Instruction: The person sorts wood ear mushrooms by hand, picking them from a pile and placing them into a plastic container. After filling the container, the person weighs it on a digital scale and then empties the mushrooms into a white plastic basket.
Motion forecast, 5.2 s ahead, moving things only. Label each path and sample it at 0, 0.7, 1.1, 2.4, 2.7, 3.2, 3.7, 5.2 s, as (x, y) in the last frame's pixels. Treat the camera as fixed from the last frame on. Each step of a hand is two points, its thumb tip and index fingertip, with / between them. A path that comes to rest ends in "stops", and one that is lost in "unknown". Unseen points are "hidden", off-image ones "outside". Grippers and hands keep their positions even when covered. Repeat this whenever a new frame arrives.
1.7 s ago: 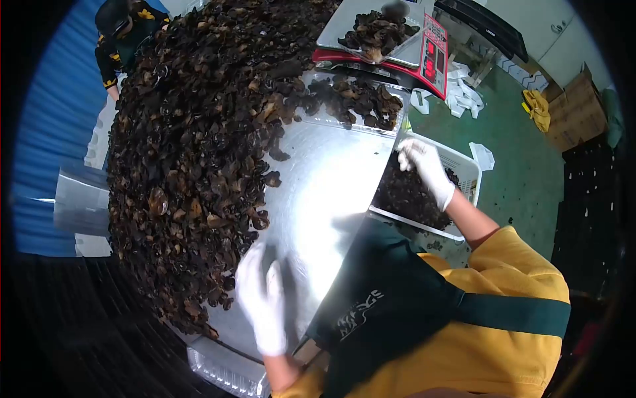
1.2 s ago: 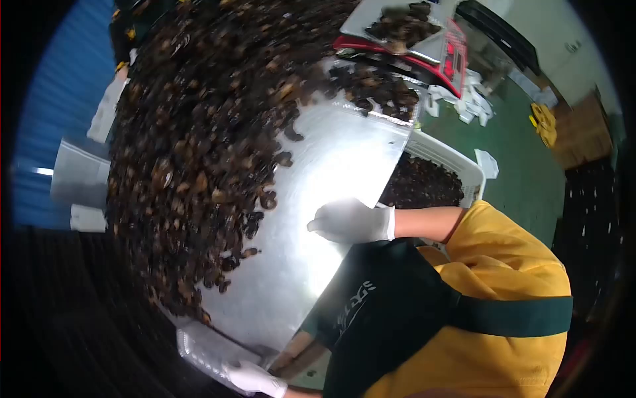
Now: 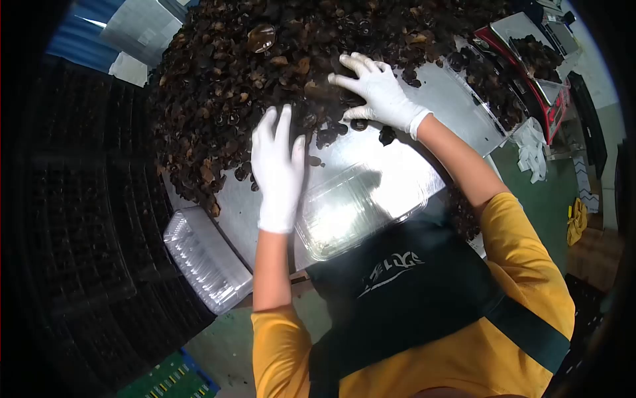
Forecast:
left hand: (300, 142)/(293, 114) (303, 190)/(300, 179) (295, 174)/(286, 161) (332, 141)/(328, 136) (360, 170)/(359, 153) (301, 162)/(299, 152) (405, 195)/(409, 176) (379, 199)/(371, 181)
right hand: (348, 111)/(338, 76) (345, 128)/(349, 126) (480, 186)/(477, 172) (426, 140)/(421, 131) (378, 123)/(369, 116) (347, 118)/(338, 104) (484, 151)/(483, 129) (325, 116)/(321, 110)

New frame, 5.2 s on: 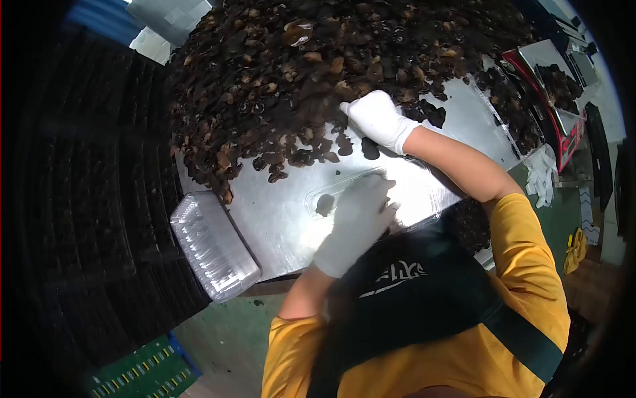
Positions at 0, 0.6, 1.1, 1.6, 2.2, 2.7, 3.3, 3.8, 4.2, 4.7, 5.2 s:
handful of wood ear mushrooms: hidden hidden hidden hidden hidden hidden (407, 113) (405, 95) (408, 142) (385, 201) (375, 208)
left hand: (397, 206)/(391, 187) (302, 126)/(293, 112) (333, 167)/(331, 147) (368, 157)/(372, 137) (350, 115)/(344, 109) (360, 122)/(360, 111) (381, 139)/(359, 89) (402, 126)/(386, 75) (398, 157)/(390, 107) (379, 233)/(356, 186) (330, 163)/(314, 138)
right hand: (352, 117)/(348, 111) (351, 118)/(351, 113) (483, 193)/(478, 177) (415, 105)/(414, 67) (441, 138)/(450, 83) (417, 100)/(422, 83) (456, 145)/(459, 98) (414, 122)/(409, 70) (418, 156)/(410, 106) (409, 185)/(400, 139) (407, 98)/(404, 92)

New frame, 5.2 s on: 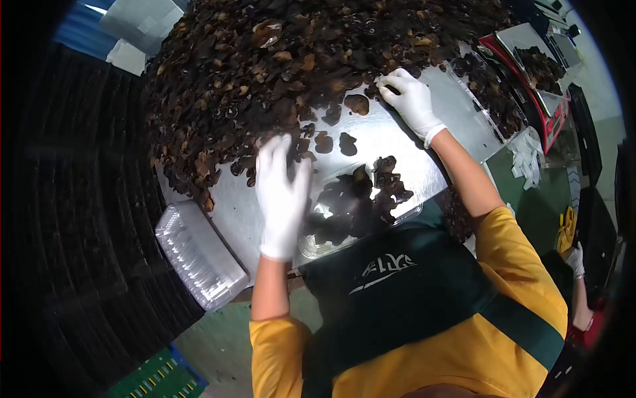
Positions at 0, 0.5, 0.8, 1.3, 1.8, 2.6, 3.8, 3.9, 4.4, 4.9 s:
clear plastic tray: (350, 203) (350, 203) (350, 203) (350, 203) (350, 203) (373, 193) (462, 129) stops
clear plastic tray: hidden hidden hidden hidden hidden hidden (197, 255) (197, 255) (196, 254) (184, 241)
handful of wood ear mushrooms: (353, 202) (353, 202) (353, 202) (353, 202) (353, 202) (390, 189) (470, 127) stops
left hand: (305, 163)/(288, 138) (296, 169)/(291, 167) (313, 219)/(307, 202) (326, 149)/(316, 139) (316, 210)/(306, 203) (314, 206)/(310, 187) (210, 259)/(193, 253) (210, 260)/(197, 254) (210, 259)/(204, 259) (205, 258)/(203, 265)
right hand: (381, 90)/(379, 84) (381, 98)/(381, 92) (360, 193)/(356, 177) (352, 145)/(350, 111) (361, 163)/(352, 145) (461, 173)/(452, 175) (385, 182)/(375, 173) (367, 185)/(358, 175) (356, 170)/(356, 156) (438, 86)/(441, 84)

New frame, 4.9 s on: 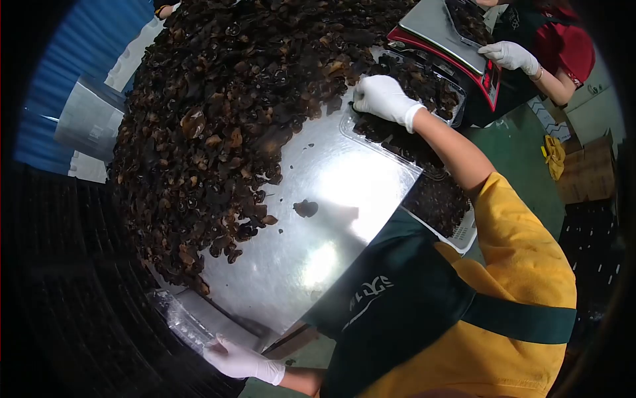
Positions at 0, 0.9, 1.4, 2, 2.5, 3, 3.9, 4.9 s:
clear plastic tray: (397, 137) (397, 137) (397, 137) (398, 134) (418, 121) (458, 39) (452, 15) (452, 15)
clear plastic tray: (194, 326) (280, 267) (312, 242) (338, 223) (338, 223) (338, 223) (310, 242) (348, 239)
handful of wood ear mushrooms: (399, 137) (399, 137) (399, 137) (408, 132) (428, 115) (466, 33) (472, 23) hidden
left hand: (216, 335)/(217, 342) (297, 304)/(296, 304) (324, 280)/(317, 275) (336, 163)/(330, 145) (355, 105)/(357, 102) (418, 27)/(417, 26) (324, 287)/(318, 276) (450, 325)/(477, 303)
right hand: (359, 105)/(362, 101) (334, 183)/(329, 177) (391, 155)/(382, 140) (451, 140)/(459, 125) (474, 136)/(466, 130) (498, 52)/(493, 52) (355, 204)/(347, 196) (292, 69)/(298, 45)

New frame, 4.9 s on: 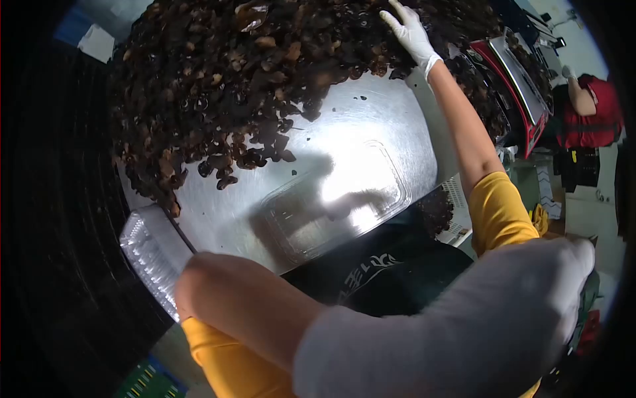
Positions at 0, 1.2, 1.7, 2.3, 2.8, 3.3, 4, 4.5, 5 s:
handful of wood ear mushrooms: hidden hidden hidden (389, 105) (388, 113) (389, 117) (353, 196) (343, 201) (343, 201)
left hand: (501, 332)/(519, 317) (328, 179)/(330, 164) (335, 147)/(338, 121) (328, 153)/(331, 135) (365, 154)/(350, 95) (383, 136)/(383, 96) (341, 231)/(330, 186) (333, 155)/(330, 114) (311, 119)/(317, 108)
right hand: (377, 19)/(390, 3) (406, 102)/(408, 79) (411, 115)/(410, 111) (393, 141)/(386, 137) (407, 130)/(416, 77) (395, 131)/(392, 92) (373, 111)/(381, 63) (383, 65)/(380, 60) (398, 94)/(397, 79)

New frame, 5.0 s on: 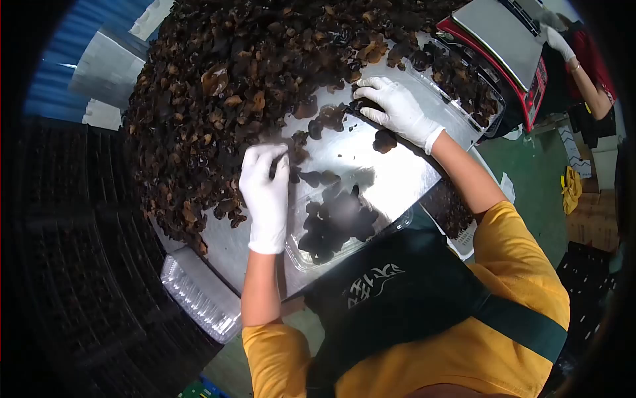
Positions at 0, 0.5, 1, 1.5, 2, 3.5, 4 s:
left hand: (283, 160)/(283, 150) (299, 241)/(292, 218) (290, 156)/(293, 135) (303, 206)/(303, 191) (314, 208)/(307, 191) (313, 181)/(318, 169) (307, 177)/(309, 165)
right hand: (366, 108)/(361, 94) (372, 136)/(364, 132) (338, 125)/(333, 110) (367, 194)/(356, 184) (338, 124)/(343, 122) (350, 157)/(337, 126) (463, 200)/(461, 192)

